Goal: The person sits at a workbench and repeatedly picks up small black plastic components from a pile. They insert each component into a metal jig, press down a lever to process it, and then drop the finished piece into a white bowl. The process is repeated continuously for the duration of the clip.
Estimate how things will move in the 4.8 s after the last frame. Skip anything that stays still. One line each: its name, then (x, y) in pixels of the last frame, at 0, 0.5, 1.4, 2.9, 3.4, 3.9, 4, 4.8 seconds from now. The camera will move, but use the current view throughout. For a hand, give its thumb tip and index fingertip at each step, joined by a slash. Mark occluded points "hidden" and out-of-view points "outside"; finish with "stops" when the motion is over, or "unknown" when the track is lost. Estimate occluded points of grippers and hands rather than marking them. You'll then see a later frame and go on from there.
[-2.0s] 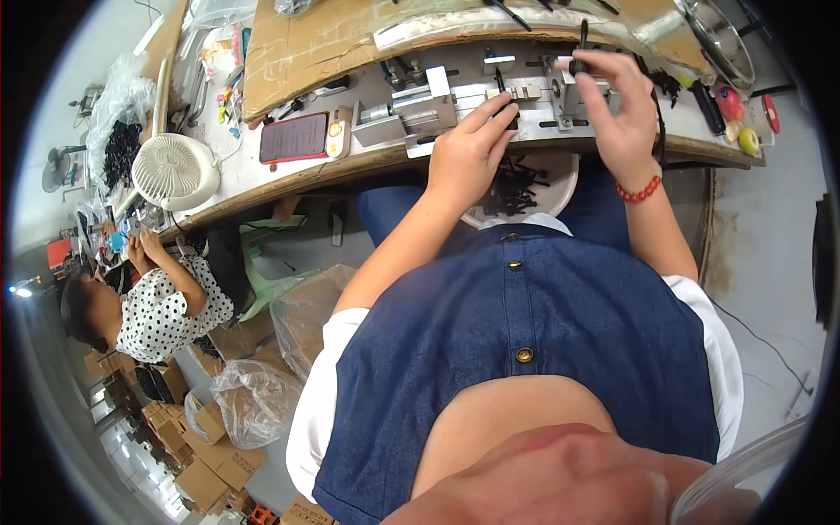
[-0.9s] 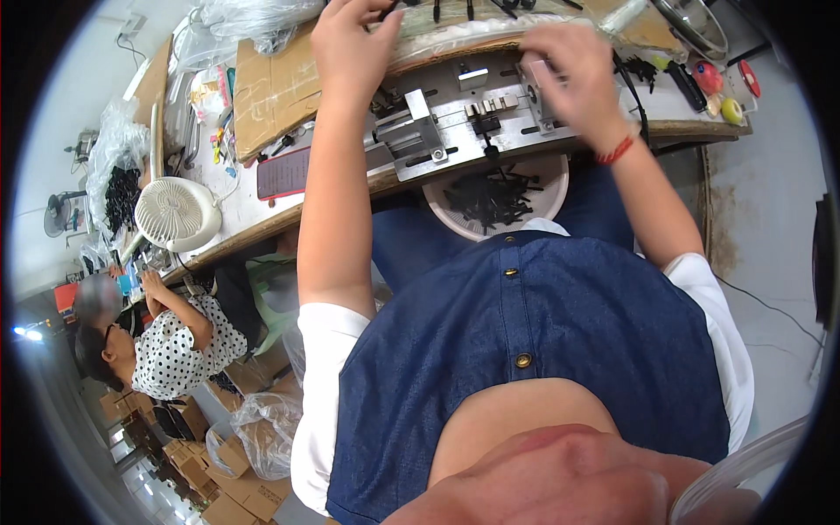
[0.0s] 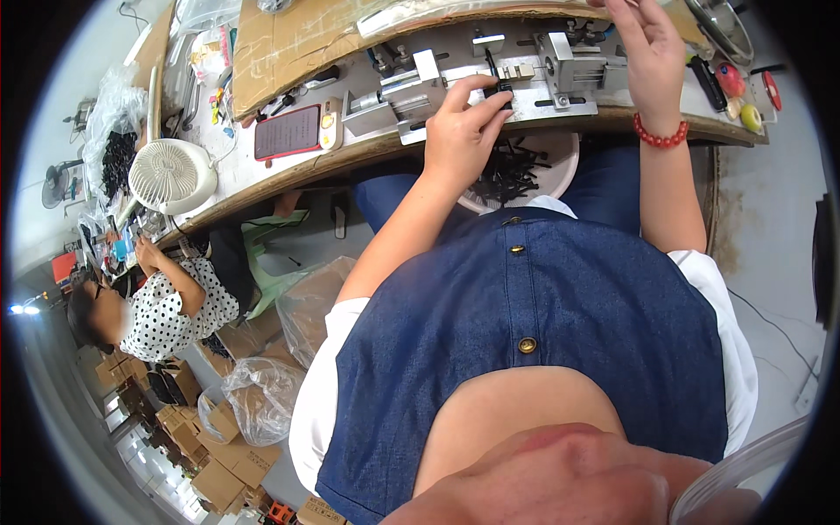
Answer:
black plastic stem: (495, 72) (501, 105) hidden hidden hidden hidden hidden hidden
black plastic stem: hidden (518, 74) (505, 113) hidden hidden hidden hidden hidden
left hand: (505, 113)/(509, 93) (493, 80)/(493, 55) (435, 5)/outside outside (504, 113)/(511, 93) (508, 112)/(512, 89) (507, 112)/(509, 85) outside
right hand: outside (536, 111)/(532, 90) (557, 13)/outside (513, 113)/(507, 100) outside outside outside (511, 110)/(506, 94)

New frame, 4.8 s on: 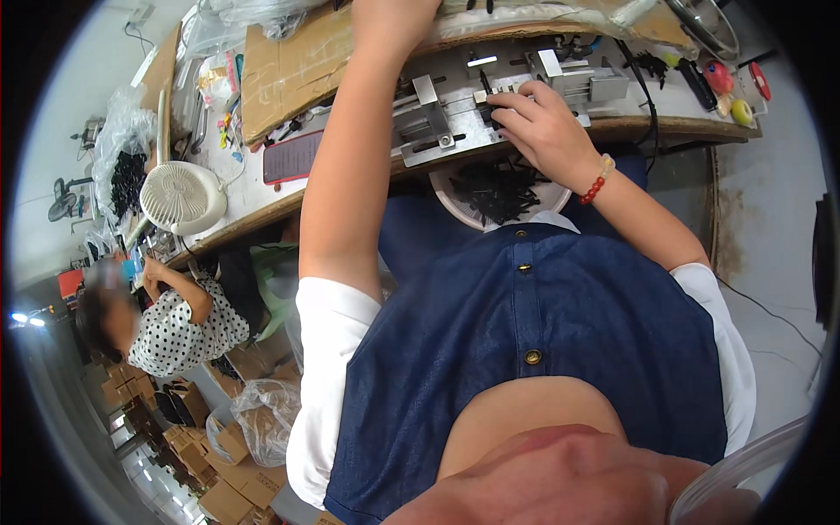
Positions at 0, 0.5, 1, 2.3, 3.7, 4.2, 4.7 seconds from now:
black plastic stem: hidden hidden hidden hidden hidden (466, 67) (491, 92)
left hand: outside (497, 128)/(499, 107) (503, 131)/(504, 109) (494, 136)/(498, 116) outside (481, 109)/(477, 77) (508, 130)/(507, 114)
right hand: (505, 128)/(500, 113) outside outside outside (504, 120)/(501, 96) outside outside

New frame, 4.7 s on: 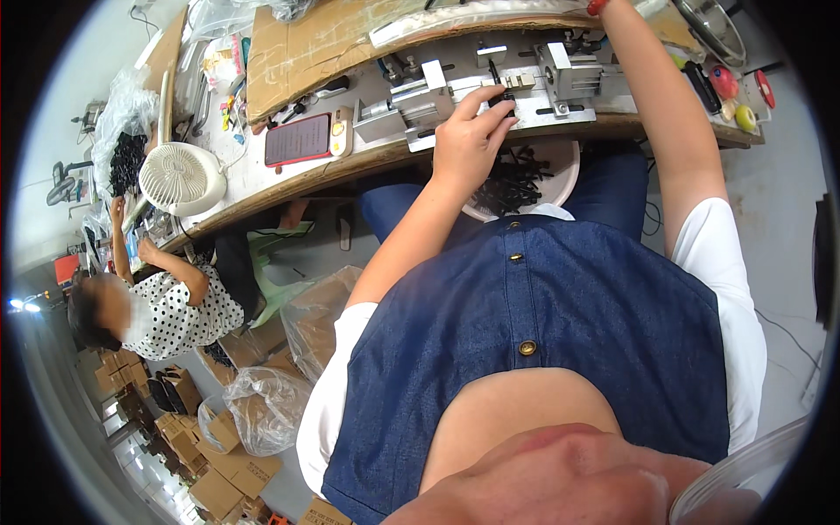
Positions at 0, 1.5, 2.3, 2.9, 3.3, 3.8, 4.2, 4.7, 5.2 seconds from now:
white plastic bowl: (522, 179) (522, 179) (503, 179) (504, 174) (496, 172) stops
black plastic stem: (497, 81) (518, 155) hidden hidden hidden hidden hidden hidden hidden
black plastic stem: hidden hidden hidden hidden hidden hidden (512, 76) (487, 77) hidden
left hand: (513, 120)/(512, 103) (513, 196)/(522, 180) (472, 195)/(475, 181) (462, 210)/(470, 208) (408, 32)/(431, 5) outside outside outside (450, 78)/(448, 58)
right hand: outside (523, 126)/(511, 132) (505, 203)/(505, 207) (507, 188)/(506, 181) outside outside (521, 91)/(516, 73) (505, 117)/(497, 103) outside

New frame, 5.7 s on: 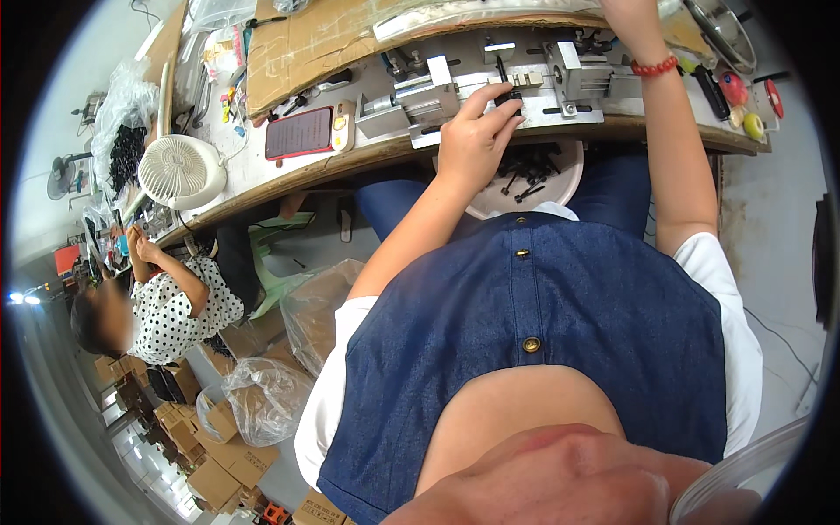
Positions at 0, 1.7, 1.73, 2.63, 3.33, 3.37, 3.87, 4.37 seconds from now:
black plastic stem: (266, 21) (252, 24) (261, 21) (509, 78) hidden hidden hidden hidden
left hand: (518, 120)/(520, 102) (262, 43)/(257, 31) (274, 45)/(270, 32) (523, 120)/(523, 99) outside outside outside outside
right hand: outside (520, 119)/(518, 101) (521, 115)/(521, 93) outside (531, 124)/(521, 110) (532, 123)/(521, 109) outside outside

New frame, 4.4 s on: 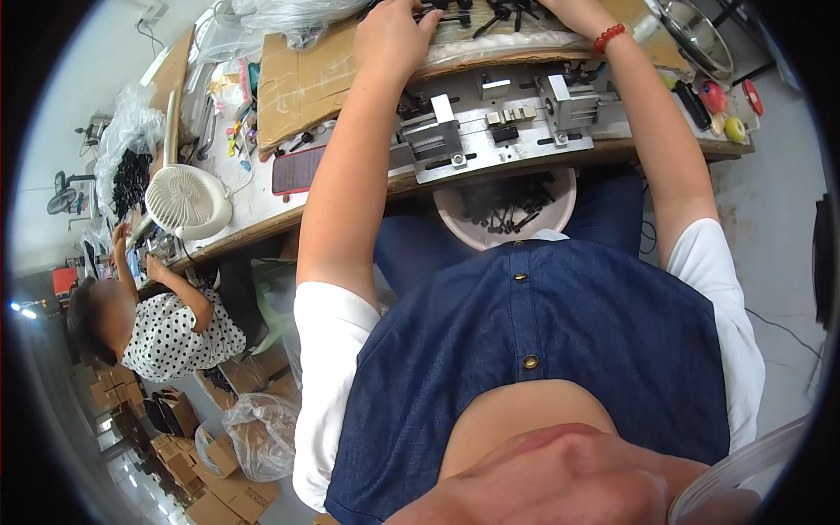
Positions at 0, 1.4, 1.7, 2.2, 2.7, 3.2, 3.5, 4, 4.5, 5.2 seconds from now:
black plastic stem: (434, 14) (509, 140) hidden hidden hidden hidden hidden hidden hidden hidden
black plastic stem: hidden (532, 105) (500, 112) hidden hidden hidden hidden hidden hidden hidden
black plastic stem: hidden hidden hidden (504, 106) (497, 110) (502, 198) hidden hidden hidden hidden
black plastic stem: hidden hidden hidden hidden hidden hidden hidden (501, 88) (506, 115) (499, 151)
left hand: (435, 14)/(416, 13) (499, 122)/(502, 96) (474, 20)/(454, 15) (507, 146)/(515, 126) (510, 152)/(513, 134) (380, 15)/(389, 11) (407, 9)/(407, 13) (505, 132)/(507, 102) (517, 153)/(519, 137) (404, 46)/(411, 25)
right hand: outside (545, 133)/(541, 114) (522, 150)/(514, 139) (518, 11)/(511, 2) (518, 12)/(514, 7) (516, 150)/(510, 135) (514, 149)/(509, 138) (587, 1)/outside (554, 11)/(558, 9) outside

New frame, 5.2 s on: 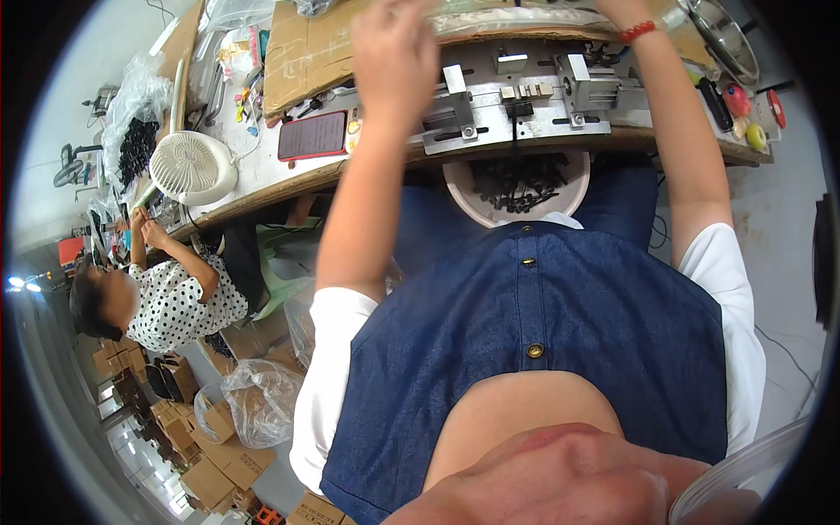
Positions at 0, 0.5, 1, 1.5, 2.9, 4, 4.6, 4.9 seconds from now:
black plastic stem: hidden hidden hidden hidden hidden (595, 17) (523, 93) (524, 126)
left hand: (418, 19)/outside outside outside (519, 142)/(524, 125) outside (521, 125)/(531, 100) outside (449, 13)/outside
right hand: outside (529, 136)/(523, 119) (524, 133)/(521, 114) (616, 1)/outside (538, 134)/(531, 121) (595, 27)/(591, 18) (537, 135)/(528, 121) (549, 64)/(546, 40)

